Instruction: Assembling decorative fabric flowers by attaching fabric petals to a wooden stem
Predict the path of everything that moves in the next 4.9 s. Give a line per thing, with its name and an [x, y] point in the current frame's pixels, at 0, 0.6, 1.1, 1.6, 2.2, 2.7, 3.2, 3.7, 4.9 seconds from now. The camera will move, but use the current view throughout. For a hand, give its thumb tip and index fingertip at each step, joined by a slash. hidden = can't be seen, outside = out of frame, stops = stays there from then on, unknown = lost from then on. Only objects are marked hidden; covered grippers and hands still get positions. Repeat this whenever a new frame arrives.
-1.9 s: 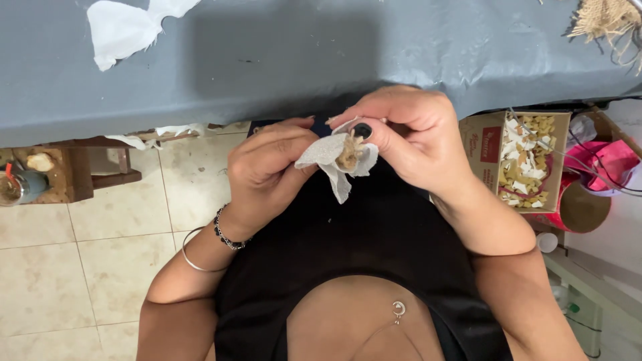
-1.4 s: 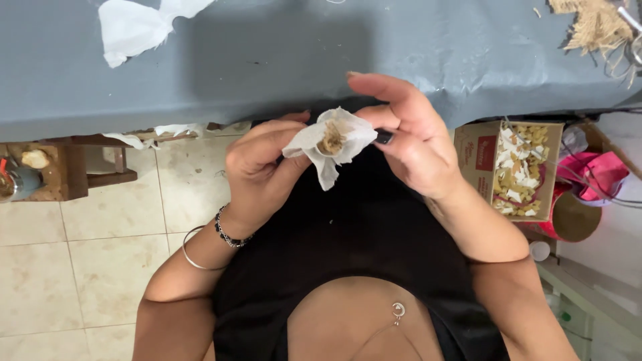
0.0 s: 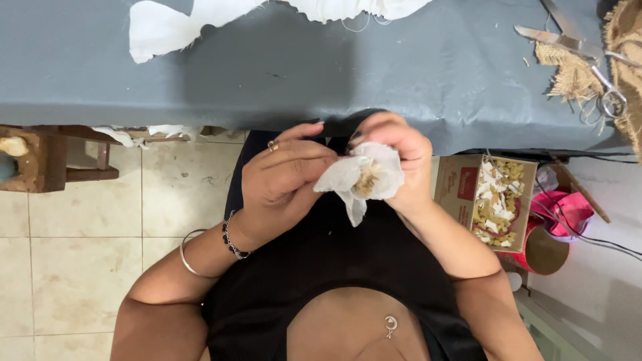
white fabric flower on a wooden stem: [361, 176] [360, 180] [369, 147] [380, 132] [407, 126] [400, 107] [419, 150] [359, 103] [363, 96]
left hand: [338, 173]/[339, 168] [349, 174]/[345, 169] [356, 159]/[352, 151] [362, 150]/[358, 145] [398, 174]/[391, 158] [381, 135]/[378, 135] [404, 167]/[398, 149] [356, 149]/[361, 130] [363, 136]/[367, 138]
right hand: [358, 163]/[362, 149] [355, 179]/[363, 170] [368, 143]/[381, 149] [380, 139]/[385, 141] [400, 133]/[410, 154] [404, 130]/[406, 124] [411, 153]/[424, 113] [377, 157]/[386, 121] [374, 122]/[386, 89]

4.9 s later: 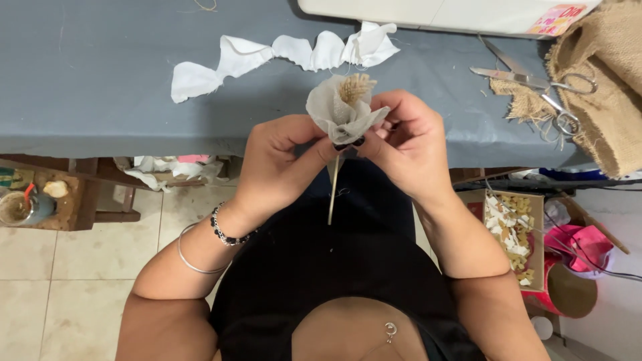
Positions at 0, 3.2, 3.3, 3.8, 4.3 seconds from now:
white fabric flower on a wooden stem: [344, 112] [102, 32] [94, 27] [81, 21] [82, 19]
left hand: [343, 139]/[347, 141] [112, 59]/[127, 63] [109, 56]/[122, 56] [105, 54]/[118, 49] [102, 51]/[115, 46]
right hand: [356, 135]/[365, 111] outside outside outside outside

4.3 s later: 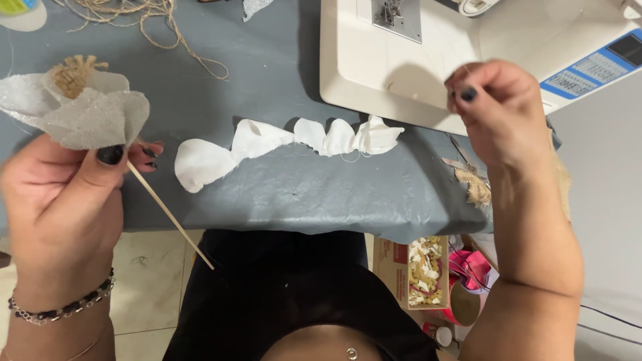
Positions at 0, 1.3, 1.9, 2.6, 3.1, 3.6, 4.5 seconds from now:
white fabric flower on a wooden stem: [85, 112] [486, 153] [461, 170] [456, 199] [506, 177] [485, 137] [505, 164]
thin white thread: [431, 74] hidden hidden [457, 181] [459, 177] [461, 174] hidden
left hand: [112, 152]/[120, 139] [435, 159]/[410, 171] [424, 170]/[405, 177] [400, 177]/[408, 191] [460, 162]/[453, 174] [461, 136]/[453, 129] [472, 148]/[446, 160]
right hand: [459, 91]/[460, 93] [444, 151]/[448, 162] [450, 223]/[453, 216] [466, 184]/[471, 175] [447, 147]/[453, 137] [467, 184]/[470, 195] [457, 108]/[462, 110]

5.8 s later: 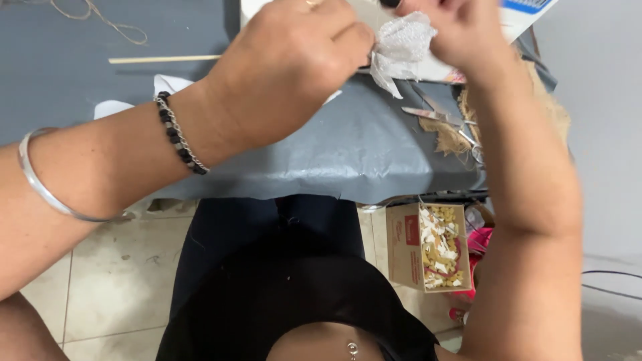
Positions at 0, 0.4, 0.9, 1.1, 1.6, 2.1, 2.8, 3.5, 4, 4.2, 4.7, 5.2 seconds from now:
white fabric flower on a wooden stem: [400, 48] [387, 14] [377, 51] [377, 62] [392, 36] [382, 28] [375, 69] [369, 35] [360, 46] [354, 84] [362, 47] [366, 39]
thin white thread: hidden [368, 68] hidden hidden hidden hidden [359, 40] hidden hidden hidden hidden [357, 75]
left hand: [329, 46]/[334, 63] [355, 19]/[314, 42] [312, 59]/[316, 69] [319, 58]/[330, 71] [363, 43]/[344, 41] [354, 46]/[321, 59] [317, 52]/[318, 77] [334, 48]/[310, 67] [325, 63]/[303, 81] [304, 71]/[306, 85] [320, 55]/[318, 66] [334, 59]/[327, 87]
right hand: outside/[425, 21] [377, 85]/[377, 100] [399, 9]/[403, 25] [397, 20]/[394, 40] outside/[448, 14] [375, 72]/[376, 84] [368, 16]/[366, 13] [360, 81]/[361, 91] [349, 68]/[347, 77] [356, 22]/[364, 52] [354, 38]/[354, 32] [363, 94]/[363, 94]

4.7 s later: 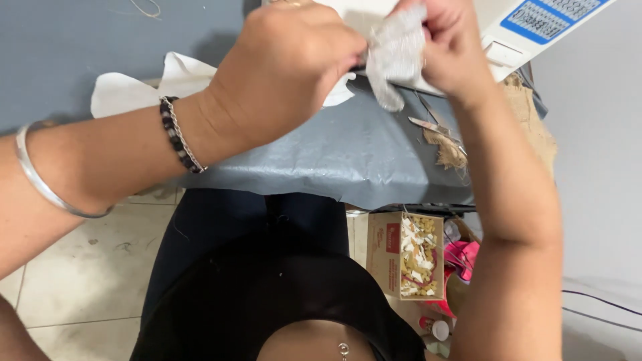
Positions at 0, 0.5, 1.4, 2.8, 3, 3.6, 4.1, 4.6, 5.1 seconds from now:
white fabric flower on a wooden stem: [394, 54] [397, 47] [326, 29] outside outside outside outside [372, 63] [383, 87]
metal scissors: [444, 130] [444, 130] [444, 130] [471, 133] [503, 103] [318, 17] [388, 83] [442, 139] [442, 139]
thin white thread: hidden [383, 81] [366, 84] hidden hidden hidden hidden hidden [361, 129]
left hand: [350, 57]/[348, 67] [362, 63]/[350, 89] [319, 53]/[323, 67] [234, 25]/[252, 46] [236, 25]/[255, 47] [233, 36]/[246, 49] [226, 40]/[238, 39] [336, 91]/[345, 119] [358, 108]/[342, 141]
right hand: [381, 44]/[381, 39] [387, 100]/[385, 100] [387, 99]/[383, 99] [489, 166]/[494, 137] [479, 176]/[471, 130] [316, 65]/[328, 78] [395, 144]/[392, 137] [466, 147]/[457, 117] [364, 150]/[358, 143]

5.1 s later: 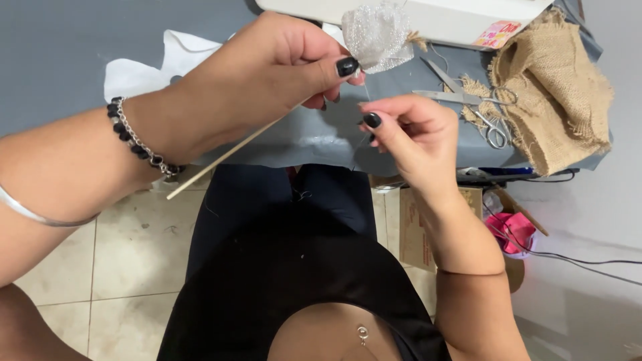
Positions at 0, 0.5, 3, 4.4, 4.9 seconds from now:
white fabric flower on a wooden stem: [377, 38] [361, 47] [351, 120] [348, 97] [357, 123]
thin white thread: [366, 92] [364, 102] [351, 161] hidden [351, 85]
right hand: [370, 115]/[365, 108] [379, 136]/[379, 133] [375, 140]/[374, 154] [357, 113]/[349, 118] [360, 52]/[371, 61]

